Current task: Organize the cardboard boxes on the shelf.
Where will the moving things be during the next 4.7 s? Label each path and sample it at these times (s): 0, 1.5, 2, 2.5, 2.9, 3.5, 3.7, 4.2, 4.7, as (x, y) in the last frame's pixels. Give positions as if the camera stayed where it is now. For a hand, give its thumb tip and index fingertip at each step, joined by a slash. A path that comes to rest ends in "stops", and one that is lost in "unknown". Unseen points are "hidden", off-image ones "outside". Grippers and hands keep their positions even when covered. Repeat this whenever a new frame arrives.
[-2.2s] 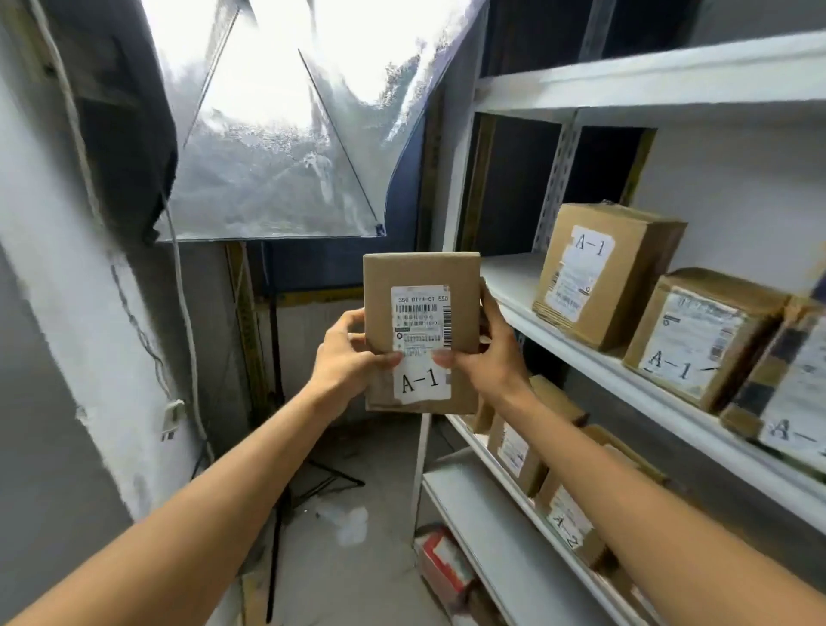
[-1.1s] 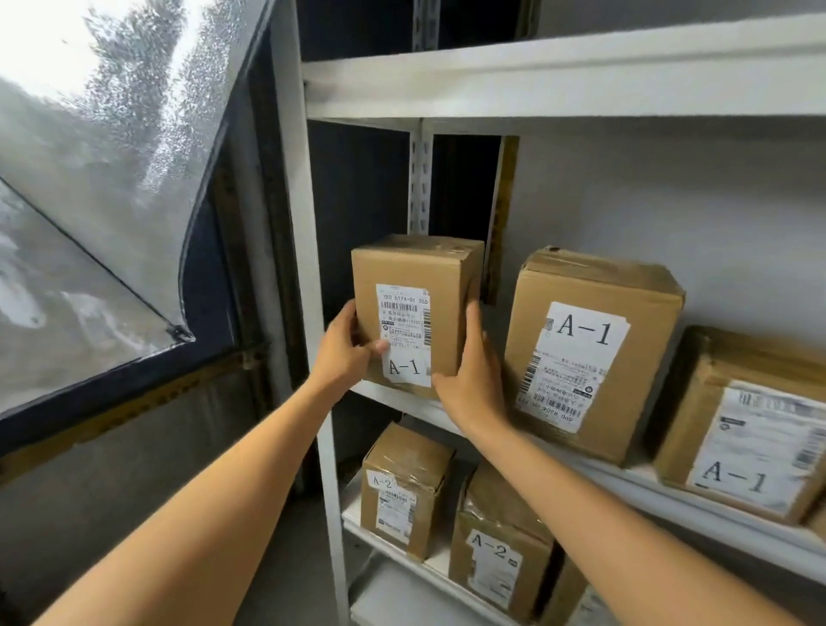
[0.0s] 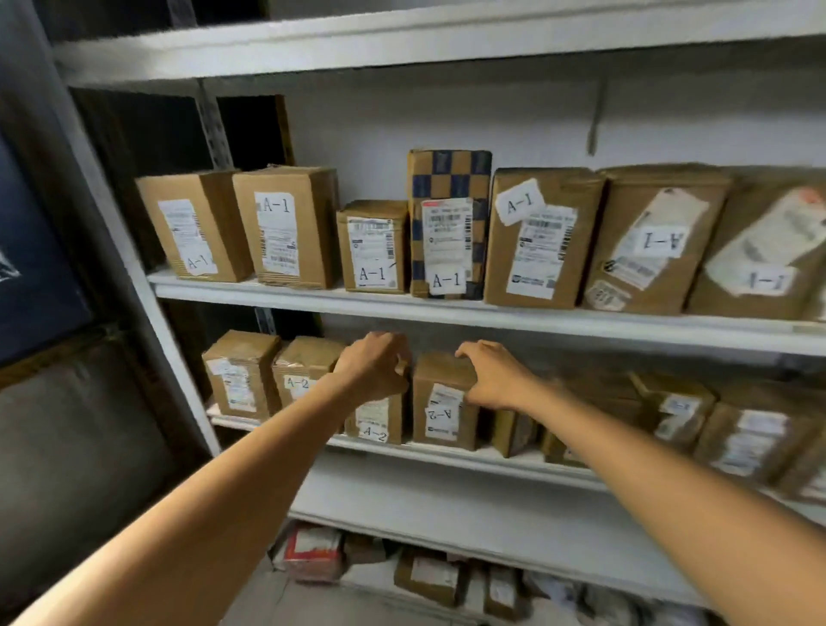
small yellow-topped A-2 box: (514, 430) (514, 430) (514, 430) (514, 430) (514, 430) (514, 430) (514, 430) (517, 408) (521, 415)
cardboard box with A-2 at label bottom: (587, 419) (587, 419) (587, 419) (587, 419) (587, 419) (607, 417) (612, 417) (619, 420) (619, 420)
narrow A-2 box with yellow tape: (671, 410) (671, 410) (671, 410) (671, 410) (673, 416) (695, 428) (693, 428) (699, 422) (699, 422)
A-2 cardboard box with torn label: (751, 432) (776, 418) (791, 432) stops
left hand: (405, 382)/(407, 356) (769, 439)/(769, 390) (801, 438)/(797, 400) (772, 434)/(762, 397) (610, 410)/(603, 372) (619, 409)/(619, 382) (628, 418)/(612, 377) (473, 399)/(475, 362) (478, 396)/(481, 359)
right hand: (460, 396)/(455, 358) outside outside (825, 457)/(805, 414) (691, 421)/(666, 383) (709, 408)/(681, 383) (683, 408)/(672, 381) (549, 413)/(528, 385) (507, 414)/(510, 383)

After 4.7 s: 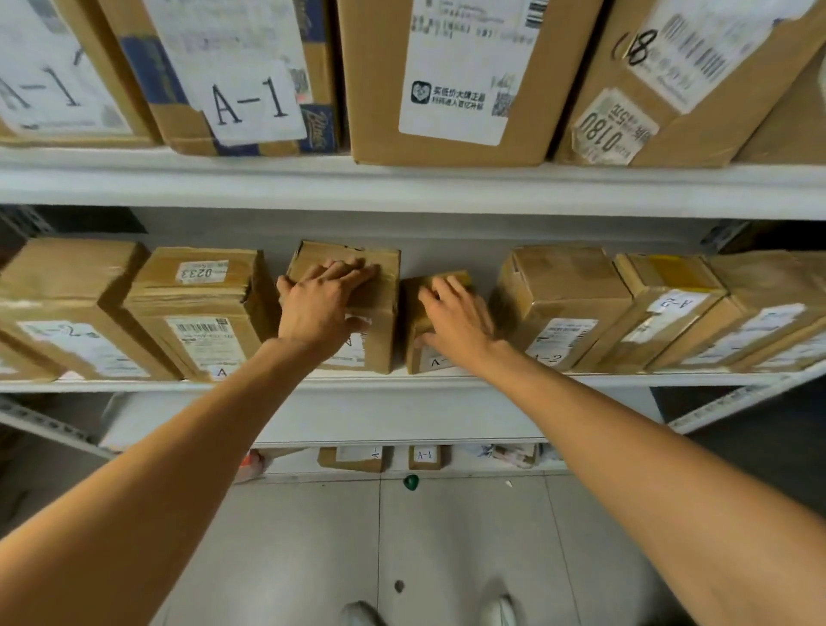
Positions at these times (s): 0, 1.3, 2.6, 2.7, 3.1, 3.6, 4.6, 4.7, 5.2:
glossy taped cardboard box with bold A-2 label: hidden (18, 304) (148, 317) stops
A-2 cardboard box with 0233 sticker: (203, 314) (209, 318) (269, 322) stops
wide cardboard box with upside-down A-2 label: (342, 307) (373, 311) stops
small yellow-topped A-2 box: (436, 323) (467, 329) stops
left hand: (371, 317)/(371, 255) (139, 318)/(149, 265) (72, 348)/(82, 266) (7, 335)/(2, 254) outside outside (43, 338)/(5, 276) (38, 346)/outside (30, 371)/outside
right hand: (417, 332)/(420, 285) (274, 330)/(258, 295) (241, 329)/(199, 272) (221, 329)/(190, 265) (155, 342)/(130, 291) (79, 333)/(45, 287) (74, 327)/(34, 284) (71, 331)/(23, 284) (119, 364)/(61, 313)

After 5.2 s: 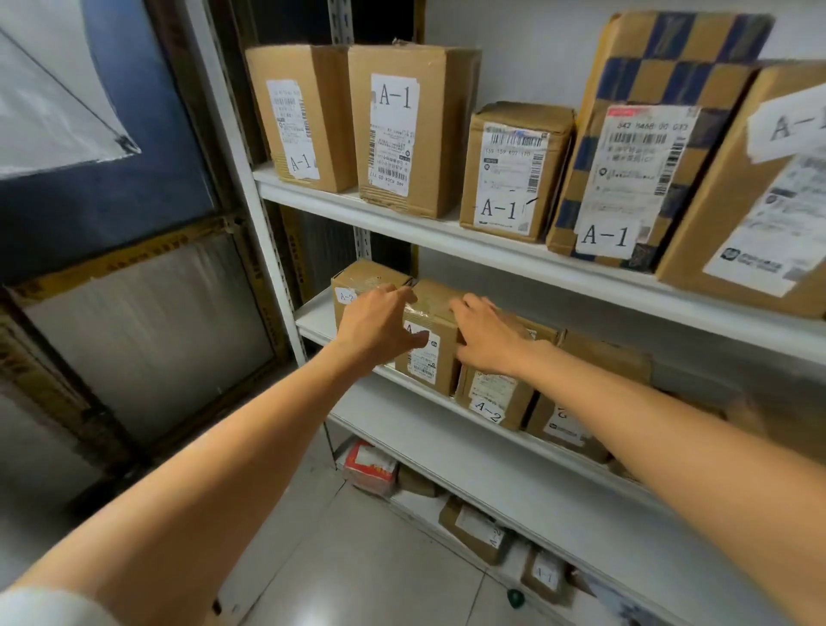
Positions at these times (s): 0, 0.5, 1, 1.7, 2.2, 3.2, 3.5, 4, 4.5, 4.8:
left hand: (432, 330)/(416, 292) (571, 310)/(561, 257) outside outside outside outside outside outside outside outside
right hand: (460, 345)/(446, 309) (606, 343)/(600, 292) outside unknown

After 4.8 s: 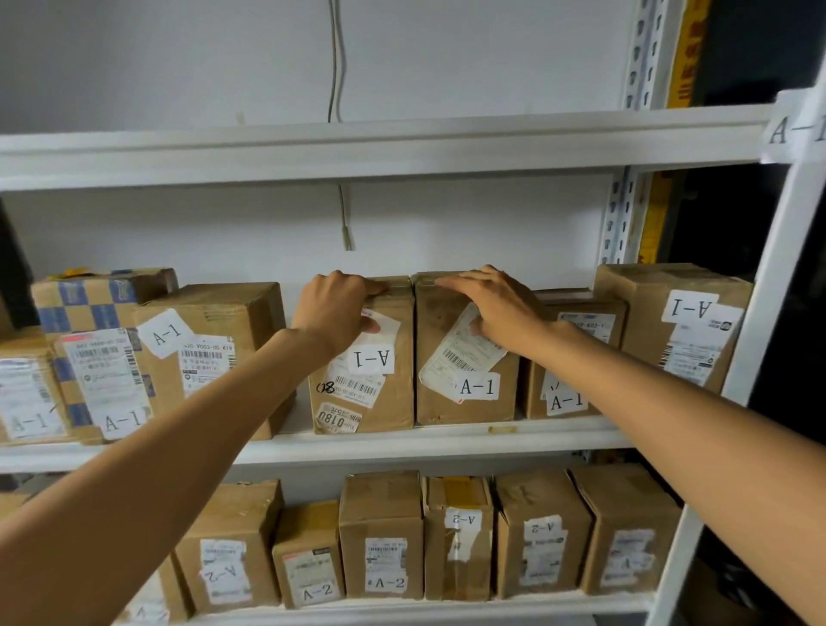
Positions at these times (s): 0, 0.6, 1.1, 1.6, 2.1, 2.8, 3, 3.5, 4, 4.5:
small A-1 cardboard box: (28, 388) (28, 388) (28, 388) (28, 388) (28, 388) (3, 387) outside (38, 389) (8, 379) (8, 379)
blue checkered cardboard box: (97, 355) (97, 355) (110, 357) (147, 358) stops
large cardboard box with tilted A-1 sticker: (209, 358) (219, 366) (228, 364) (264, 362) (259, 358) (259, 358) (259, 358) (259, 358) hidden hidden
cardboard box with upside-down A-1 and 0180 stickers: (363, 356) (382, 369) (382, 369) (382, 369) (382, 369) (382, 369) (382, 369) (382, 369) hidden hidden
left hand: (378, 316)/(381, 272) (272, 324)/(261, 274) (87, 331)/(92, 255) (137, 315)/(136, 275) (12, 333)/outside outside outside outside outside outside
right hand: (476, 317)/(438, 271) (323, 323)/(322, 260) (195, 351)/(191, 280) (263, 349)/(236, 286) (97, 324)/(93, 279) (7, 388)/outside (13, 382)/outside (63, 376)/(29, 334) outside outside

